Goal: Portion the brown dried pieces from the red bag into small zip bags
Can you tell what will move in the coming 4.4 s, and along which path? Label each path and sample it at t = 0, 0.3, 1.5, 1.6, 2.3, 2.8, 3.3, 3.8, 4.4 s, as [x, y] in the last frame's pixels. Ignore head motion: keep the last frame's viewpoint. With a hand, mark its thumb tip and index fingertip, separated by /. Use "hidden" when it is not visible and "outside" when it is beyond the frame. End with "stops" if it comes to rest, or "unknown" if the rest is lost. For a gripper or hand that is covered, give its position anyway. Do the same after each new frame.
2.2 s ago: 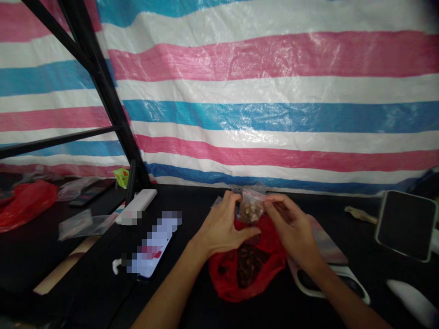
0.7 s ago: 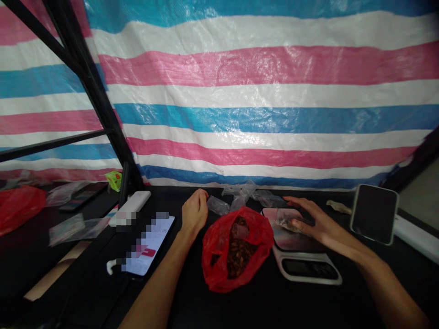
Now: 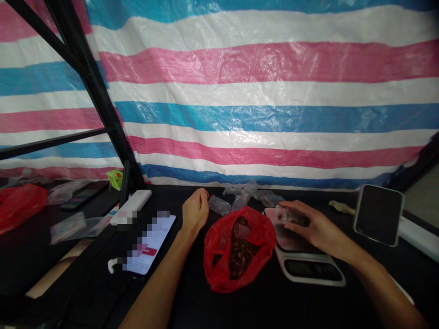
small clear zip bag of brown pieces: [291, 218] [265, 223] [273, 210] [288, 210] [294, 223] [292, 222] [283, 205] [233, 198] [233, 205]
left hand: [203, 191]/[209, 199] [204, 191]/[210, 199] [221, 194]/[224, 205] [220, 194]/[222, 205] [216, 198]/[216, 209] [212, 195]/[213, 206] [240, 205]/[241, 207] [233, 199]/[235, 196] [234, 199]/[234, 203]
right hand: [283, 222]/[278, 204] [258, 228]/[249, 210] [264, 214]/[258, 198] [275, 214]/[270, 198] [324, 192]/[314, 194] [294, 211]/[288, 198] [278, 202]/[279, 189] [239, 199]/[239, 189] [238, 200]/[238, 202]

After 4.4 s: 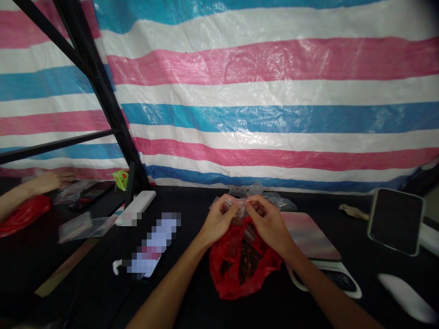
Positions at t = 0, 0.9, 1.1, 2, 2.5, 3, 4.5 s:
small clear zip bag of brown pieces: [239, 208] [240, 212] [239, 217] [213, 212] [198, 208] stops
small clear zip bag: [228, 210] [228, 210] [228, 210] [228, 210] [234, 204] [238, 207] [219, 215]
left hand: [239, 203]/[239, 206] [241, 205]/[241, 207] [242, 207]/[241, 209] [219, 203]/[211, 202] [227, 203]/[233, 191] [236, 218]/[238, 191] [220, 230]/[224, 222]
right hand: [244, 203]/[244, 205] [243, 206]/[243, 209] [243, 207]/[242, 209] [244, 212]/[243, 215] [246, 211]/[243, 205] [245, 211]/[243, 213] [251, 242]/[248, 239]

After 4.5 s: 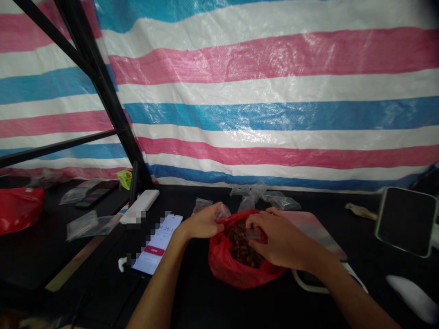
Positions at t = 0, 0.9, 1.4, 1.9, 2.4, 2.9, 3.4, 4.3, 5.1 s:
small clear zip bag: [222, 213] [220, 214] [220, 209] [221, 206] [223, 204] [231, 215] [230, 214] [230, 216] [236, 217]
small clear scoop cup: [254, 235] [252, 233] [243, 232] [244, 227] [248, 205] [241, 215] [240, 214] [256, 237] [261, 230]
right hand: [254, 240]/[251, 238] [255, 237]/[243, 229] [243, 238]/[243, 234] [242, 231]/[242, 228] [249, 213]/[246, 203] [246, 219]/[235, 208] [246, 217]/[235, 209] [261, 239]/[253, 236] [267, 235]/[262, 227]

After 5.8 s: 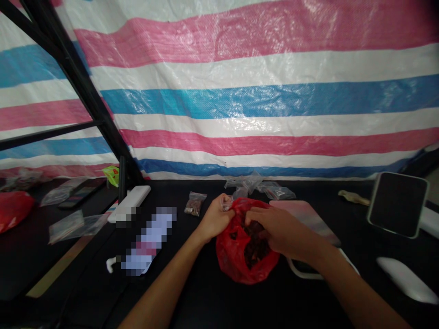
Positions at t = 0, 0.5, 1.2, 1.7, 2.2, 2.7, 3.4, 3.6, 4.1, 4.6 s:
small clear zip bag: [226, 203] [221, 217] [221, 204] [224, 204] [225, 203] [230, 208] [224, 204] [218, 209] [217, 209] [212, 204]
small clear scoop cup: [256, 229] [257, 226] [248, 222] [244, 218] [248, 207] [237, 207] [248, 205] [250, 218] [242, 228] [239, 221]
red plastic bag of brown dried pieces: [246, 242] [244, 246] [242, 234] [241, 232] [242, 233] [242, 233] [242, 233] [242, 231] [240, 230] [239, 227]
left hand: [234, 212]/[232, 207] [233, 237]/[229, 225] [232, 214]/[231, 206] [236, 215]/[232, 210] [232, 204]/[231, 205] [241, 213]/[240, 205] [238, 208]/[230, 205] [233, 226]/[222, 211] [223, 220]/[224, 211] [223, 212]/[222, 205]
right hand: [269, 234]/[249, 229] [266, 234]/[252, 228] [252, 229]/[243, 221] [250, 224]/[244, 219] [250, 215]/[244, 204] [246, 209]/[230, 200] [256, 211]/[246, 205] [258, 221]/[248, 220] [245, 237]/[241, 228] [245, 228]/[238, 219]

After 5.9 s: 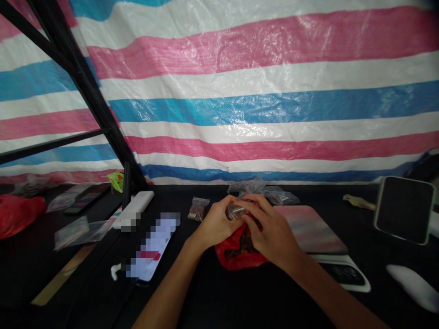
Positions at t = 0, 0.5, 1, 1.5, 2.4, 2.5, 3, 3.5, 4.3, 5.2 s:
small clear zip bag: [231, 212] [232, 212] [226, 208] [218, 222] [206, 226] [206, 226] [206, 224] [206, 193] [232, 211] [228, 207]
small clear scoop cup: [238, 211] [239, 211] [247, 202] [243, 235] [240, 235] [238, 232] [238, 225] [247, 218] [241, 207] [245, 206]
left hand: [245, 217]/[244, 207] [242, 219]/[243, 211] [238, 210]/[233, 208] [225, 242]/[221, 228] [218, 222]/[217, 224] [219, 221]/[218, 223] [221, 219]/[221, 216] [223, 192]/[217, 192] [245, 215]/[241, 205] [235, 208]/[232, 201]
right hand: [248, 214]/[234, 204] [243, 216]/[233, 208] [253, 205]/[248, 198] [251, 241]/[243, 234] [245, 243]/[243, 232] [243, 242]/[236, 226] [246, 232]/[236, 219] [248, 220]/[242, 209] [249, 214]/[242, 202] [250, 214]/[245, 203]

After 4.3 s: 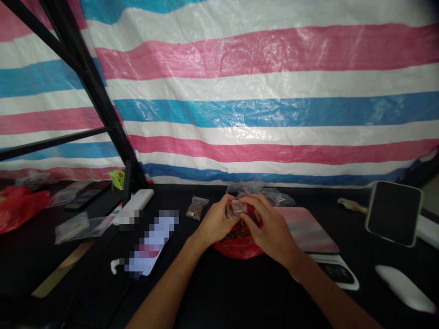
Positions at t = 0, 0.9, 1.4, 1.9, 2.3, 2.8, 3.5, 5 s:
small clear zip bag: [230, 210] [226, 207] [231, 207] [233, 208] [231, 215] [237, 206] [242, 208] [303, 226]
small clear scoop cup: [239, 207] [242, 206] [242, 212] [240, 225] stops
left hand: [242, 215]/[238, 205] [232, 208]/[230, 201] [234, 214]/[231, 190] [231, 213]/[238, 202] [229, 216]/[237, 211] [242, 213]/[238, 192] [253, 224]/[243, 202] [223, 209]/[229, 208]
right hand: [245, 213]/[239, 202] [246, 214]/[242, 203] [239, 223]/[235, 208] [257, 203]/[252, 197] [261, 199]/[254, 197] [247, 212]/[243, 209] [249, 203]/[253, 191] [303, 196]/[290, 194]

